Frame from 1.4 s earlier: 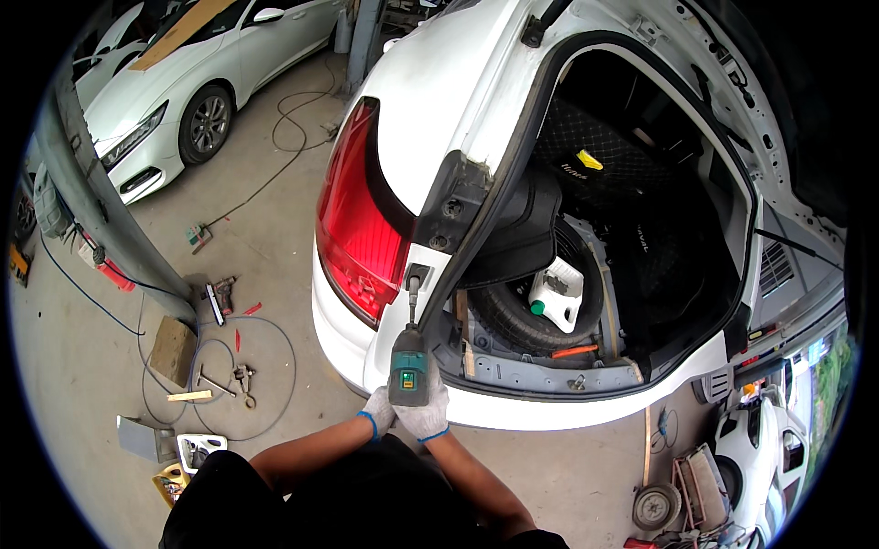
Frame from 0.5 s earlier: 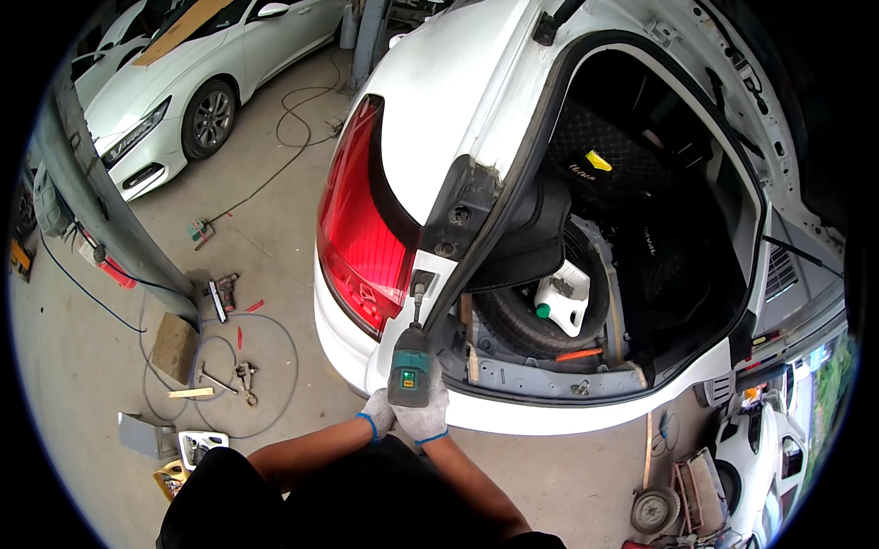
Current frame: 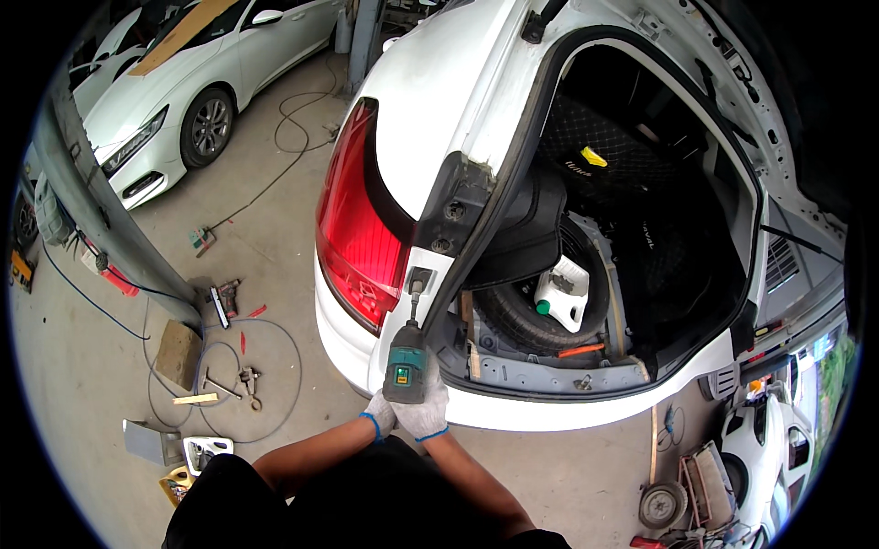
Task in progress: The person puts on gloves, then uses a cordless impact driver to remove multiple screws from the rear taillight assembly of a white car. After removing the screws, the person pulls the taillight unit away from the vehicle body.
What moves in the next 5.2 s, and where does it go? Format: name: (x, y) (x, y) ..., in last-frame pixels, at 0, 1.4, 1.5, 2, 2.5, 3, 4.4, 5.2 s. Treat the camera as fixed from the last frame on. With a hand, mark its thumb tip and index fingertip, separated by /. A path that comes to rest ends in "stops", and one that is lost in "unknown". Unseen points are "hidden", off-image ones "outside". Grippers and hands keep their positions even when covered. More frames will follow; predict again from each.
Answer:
teal cordless impact driver: (405, 365) (508, 399) (511, 399) (544, 397) (470, 390) (432, 376) (413, 377) (412, 380)
left hand: (407, 387)/(413, 396) (410, 289)/(388, 281) (409, 289)/(388, 282) (404, 290)/(386, 285) (405, 296)/(388, 287) (420, 295)/(398, 286) (419, 298)/(401, 292) (422, 299)/(401, 295)
right hand: (386, 383)/(425, 346) (500, 409)/(499, 383) (512, 404)/(505, 383) (552, 392)/(534, 390) (465, 417)/(470, 376) (422, 396)/(435, 360) (411, 387)/(430, 353) (411, 392)/(431, 359)

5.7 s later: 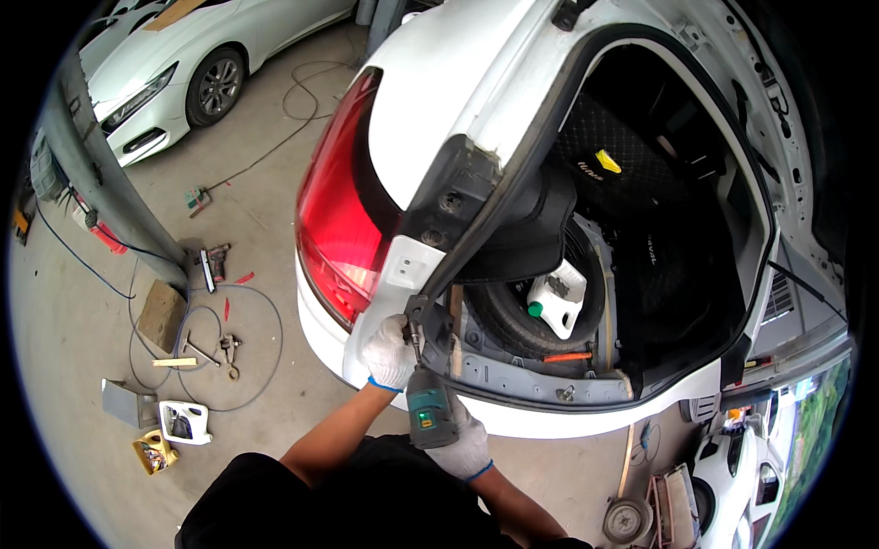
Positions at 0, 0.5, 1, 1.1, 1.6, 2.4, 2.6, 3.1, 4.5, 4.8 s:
teal cordless impact driver: (430, 408) (510, 407) (598, 408) (601, 414) (602, 421) (510, 450) (497, 468) (487, 482) (422, 420) (389, 421)
small black bracket: (416, 313) (494, 334) (568, 337) (573, 331) hidden hidden hidden hidden hidden hidden
left hand: (416, 327)/(401, 318) (472, 344)/(460, 338) (540, 343)/(530, 336) (546, 334)/(537, 327) (559, 326)/(548, 328) (467, 390)/(477, 401) (445, 392)/(453, 408) (443, 388)/(457, 405) (431, 432)/(432, 441) (408, 415)/(410, 423)
right hand: (414, 433)/(445, 387) (495, 431)/(507, 401) (586, 426)/(585, 416) (589, 430)/(588, 421) (591, 436)/(591, 426) (497, 472)/(501, 463) (481, 491)/(485, 477) (468, 502)/(485, 472) (404, 430)/(437, 404) (375, 437)/(405, 409)

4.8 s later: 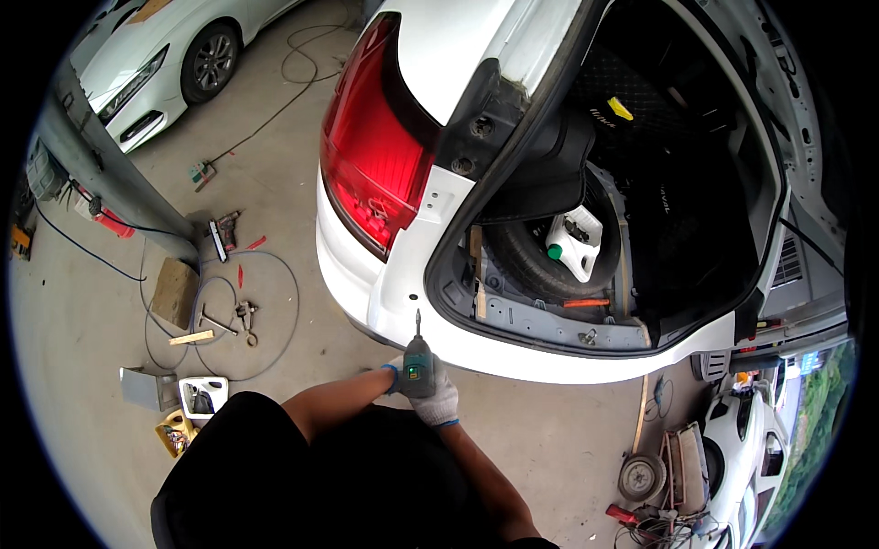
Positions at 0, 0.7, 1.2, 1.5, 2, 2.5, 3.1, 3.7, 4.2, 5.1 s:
teal cordless impact driver: (416, 368) (406, 356) (411, 357) (405, 357) (405, 359) (407, 357) (439, 390) (588, 441) (638, 412) (659, 384)
left hand: (434, 363)/(436, 371) (410, 308)/(417, 310) (416, 308)/(415, 307) (416, 306)/(417, 306) (419, 303)/(418, 308) (412, 298)/(413, 304) (426, 314)/(430, 325) (549, 341)/(550, 343) (571, 229)/(571, 232) (660, 355)/(660, 359)
right hand: (403, 386)/(432, 355) (401, 374)/(426, 344) (393, 369)/(421, 343) (388, 369)/(418, 344) (391, 371)/(418, 345) (401, 379)/(426, 344) (435, 409)/(456, 374) (576, 450)/(596, 430) (629, 416)/(640, 398) (660, 388)/(663, 378)

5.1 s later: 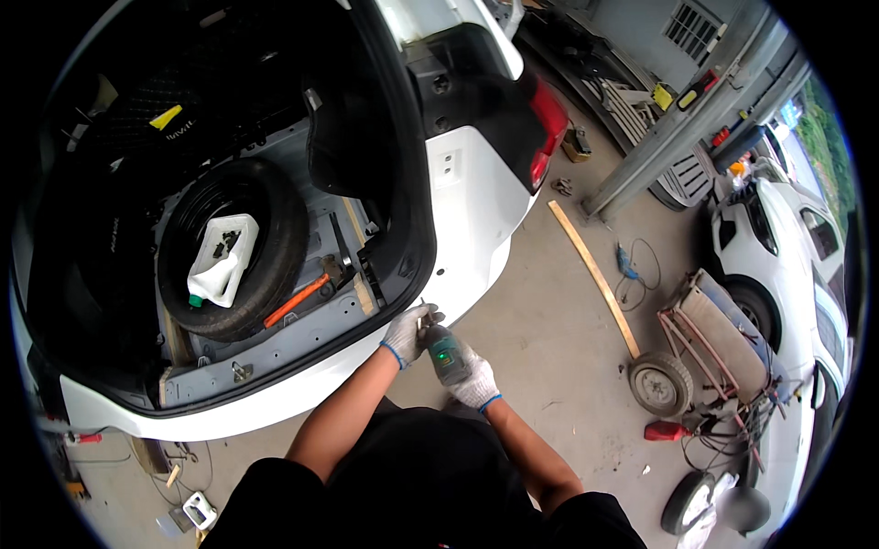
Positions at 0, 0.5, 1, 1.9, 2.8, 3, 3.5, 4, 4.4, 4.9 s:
teal cordless impact driver: (446, 357) (462, 327) (459, 330) (467, 326) (425, 352) (400, 354) (408, 312) (353, 336) (290, 365) (307, 339)
left hand: (424, 307)/(432, 310) (439, 284)/(448, 288) (442, 285)/(443, 289) (438, 276)/(443, 279) (240, 258)/(253, 261) (232, 250)/(240, 257) (340, 324)/(354, 325) (299, 360)/(302, 348) (250, 319)/(261, 327) (226, 248)/(232, 248)
right hand: (435, 372)/(449, 342) (458, 339)/(467, 311) (444, 348)/(456, 322) (463, 341)/(471, 313) (408, 375)/(406, 342) (383, 381)/(383, 337) (373, 345)/(374, 326) (355, 375)/(342, 337) (299, 383)/(280, 334) (304, 358)/(301, 317)

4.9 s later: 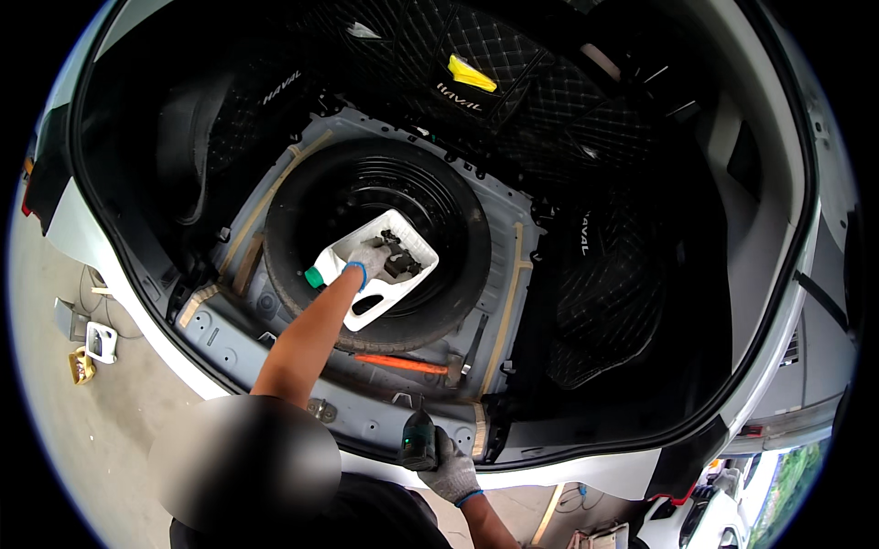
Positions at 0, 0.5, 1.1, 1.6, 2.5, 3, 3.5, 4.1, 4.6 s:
teal cordless impact driver: (419, 439) (421, 419) (458, 354) (451, 345) (542, 404) stops
red taillight unit: (676, 494) (676, 494) (676, 494) (676, 494) (676, 494) (676, 494) (676, 494) (676, 494) (699, 462)
left hand: (388, 252)/(390, 255) (370, 253)/(372, 244) (287, 375)/(288, 365) (312, 454)/(313, 444) (581, 480)/(575, 480) (660, 463)/(650, 464) (653, 472)/(645, 469) (655, 471)/(649, 475) (657, 457)/(651, 456)
right hand: (417, 465)/(438, 430) (423, 437)/(448, 403) (453, 372)/(475, 357) (437, 367)/(451, 362) (666, 479)/(659, 462) (703, 444)/(714, 407) (688, 453)/(709, 416) (692, 448)/(717, 413) (685, 452)/(704, 419)

